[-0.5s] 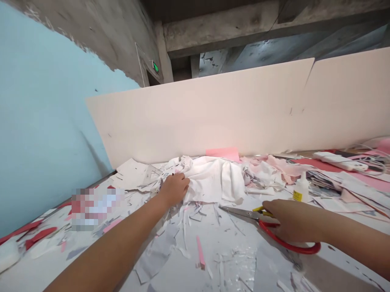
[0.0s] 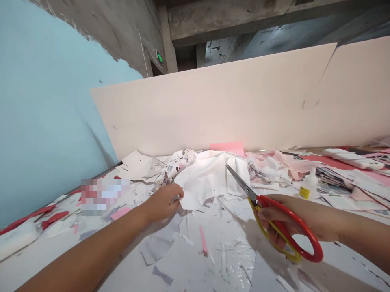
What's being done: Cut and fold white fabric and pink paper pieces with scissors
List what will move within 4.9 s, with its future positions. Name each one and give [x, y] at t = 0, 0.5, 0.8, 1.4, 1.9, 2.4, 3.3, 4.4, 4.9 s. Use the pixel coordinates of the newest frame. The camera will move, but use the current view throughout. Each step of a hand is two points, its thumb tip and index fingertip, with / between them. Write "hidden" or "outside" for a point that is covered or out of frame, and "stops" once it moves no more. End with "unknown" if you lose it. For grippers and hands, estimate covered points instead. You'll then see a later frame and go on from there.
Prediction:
red and yellow scissors: [268, 213] [257, 206] [253, 224] [243, 226] [248, 212] [250, 216] [248, 233] hidden [240, 243]
left hand: [176, 200]/[182, 201] [189, 205]/[194, 205] [202, 202]/[199, 203] [206, 198]/[203, 202] [196, 184]/[197, 186] [203, 191]/[202, 193] [181, 194]/[185, 194] [204, 230]/[207, 225] [203, 231]/[206, 227]
right hand: [257, 211]/[268, 223] [241, 186]/[253, 216] [233, 193]/[264, 242] [229, 196]/[238, 235] [234, 192]/[244, 219] [234, 194]/[248, 224] [230, 206]/[250, 246] unknown

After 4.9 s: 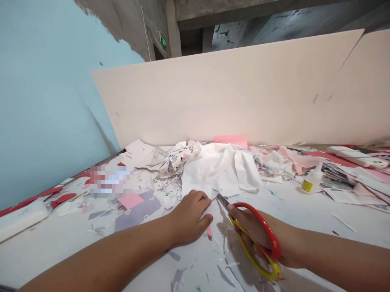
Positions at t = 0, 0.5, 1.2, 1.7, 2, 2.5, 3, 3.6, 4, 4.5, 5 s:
red and yellow scissors: [245, 228] [246, 219] [247, 218] [237, 213] [236, 214] [249, 208] [261, 205] [257, 205] stops
small pink paper rectangle: [130, 200] [130, 200] [130, 200] [130, 200] [130, 200] [130, 200] [130, 200] [122, 201] [120, 162] [201, 202] [193, 201]
left hand: [210, 216]/[212, 213] [210, 215]/[214, 211] [213, 217]/[216, 203] [215, 219]/[218, 203] [215, 218]/[218, 205] [192, 192]/[195, 190] [143, 185]/[157, 183] [121, 195]/[126, 191] [119, 154]/[115, 155] [194, 200]/[193, 196] [184, 195]/[184, 191]
right hand: [231, 205]/[240, 231] [234, 186]/[243, 243] [234, 185]/[244, 238] [225, 186]/[237, 219] [224, 190]/[235, 220] [233, 187]/[245, 229] [242, 198]/[266, 219] [243, 196]/[260, 214] [244, 201]/[261, 214] [246, 203]/[262, 212] [247, 203]/[264, 210]

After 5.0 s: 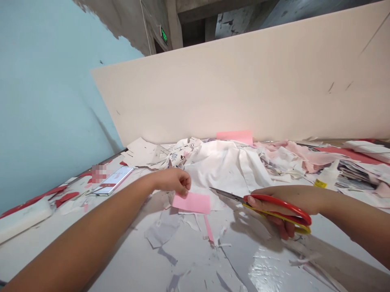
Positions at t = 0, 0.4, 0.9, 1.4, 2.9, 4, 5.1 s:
large white fabric: [226, 170] [226, 170] [226, 170] [219, 169] [216, 168] [213, 167] [212, 166]
red and yellow scissors: [263, 206] [260, 202] [260, 192] [252, 186] [240, 182] [229, 183] [223, 185]
small pink paper rectangle: [191, 202] [162, 204] stops
left hand: [182, 196]/[183, 192] [200, 205]/[203, 199] [218, 233]/[221, 209] [217, 233]/[220, 209] [217, 235]/[224, 212] [216, 233]/[222, 213] [206, 222]/[204, 216]
right hand: [251, 206]/[270, 214] [264, 215]/[267, 211] [249, 194]/[265, 202] [247, 189]/[259, 197] [236, 186]/[247, 191] [223, 192]/[235, 196] [213, 194]/[229, 201]

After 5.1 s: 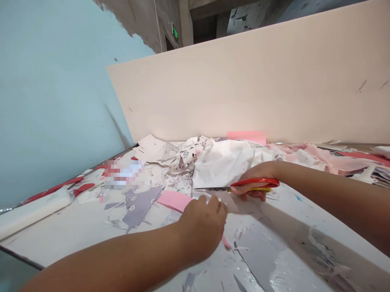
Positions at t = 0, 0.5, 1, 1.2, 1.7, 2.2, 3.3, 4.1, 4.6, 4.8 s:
large white fabric: [230, 165] [230, 164] [229, 164] [228, 164] [227, 163] [226, 164] [227, 165] [228, 164] [248, 156] [248, 156]
red and yellow scissors: [241, 186] [241, 185] [238, 188] [236, 188] [231, 189] [230, 189] [229, 193] [223, 193] [250, 187] [264, 184]
left hand: [223, 222]/[220, 216] [219, 221]/[208, 217] stops
right hand: [232, 194]/[247, 203] [232, 193]/[247, 204] [231, 197]/[252, 202] [227, 196]/[248, 197] [221, 197]/[246, 200] [225, 200]/[236, 200] [224, 203]/[237, 205] [219, 201]/[232, 201] unknown

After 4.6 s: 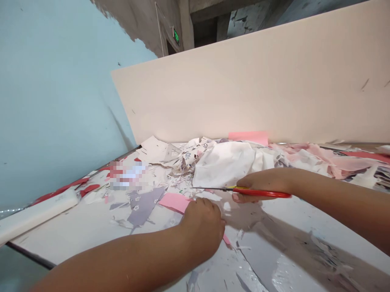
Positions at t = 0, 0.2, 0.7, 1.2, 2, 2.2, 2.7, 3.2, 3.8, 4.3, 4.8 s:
red and yellow scissors: [251, 187] [264, 183] [286, 196] [294, 198] [307, 201] stops
small pink paper rectangle: [174, 202] [174, 202] [174, 202] [174, 202] [174, 202] [174, 202] [174, 202] [174, 202] [174, 202] [174, 202] [184, 207]
small white fabric piece: hidden [221, 197] [223, 203] [223, 203] [235, 186] [232, 181] [229, 184] [231, 182] [229, 185] [232, 186] [236, 185]
left hand: [221, 222]/[212, 220] [222, 222]/[213, 218] [210, 197]/[207, 198] [208, 190]/[212, 184] [221, 176]/[217, 164] [226, 183]/[220, 171] [228, 174]/[226, 181] [229, 179]/[227, 180] [217, 188]/[221, 183] [220, 176]/[220, 182] [174, 200]/[183, 192]

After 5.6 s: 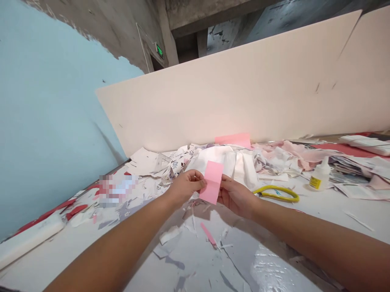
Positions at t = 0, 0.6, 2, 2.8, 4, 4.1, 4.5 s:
small pink paper rectangle: [211, 182] [209, 178] [184, 227] stops
small white fabric piece: [219, 186] [218, 185] [210, 186] [212, 189] [209, 189] [208, 190] [210, 194]
left hand: [207, 181]/[201, 182] [205, 178]/[201, 180] [205, 179]/[204, 179] [195, 188]/[197, 185] [207, 185]/[201, 182] stops
right hand: [214, 183]/[211, 177] [215, 184]/[214, 178] [213, 176]/[215, 181] [219, 180]/[221, 182] [215, 179]/[215, 179] [215, 179]/[215, 178] [212, 183]/[216, 185]

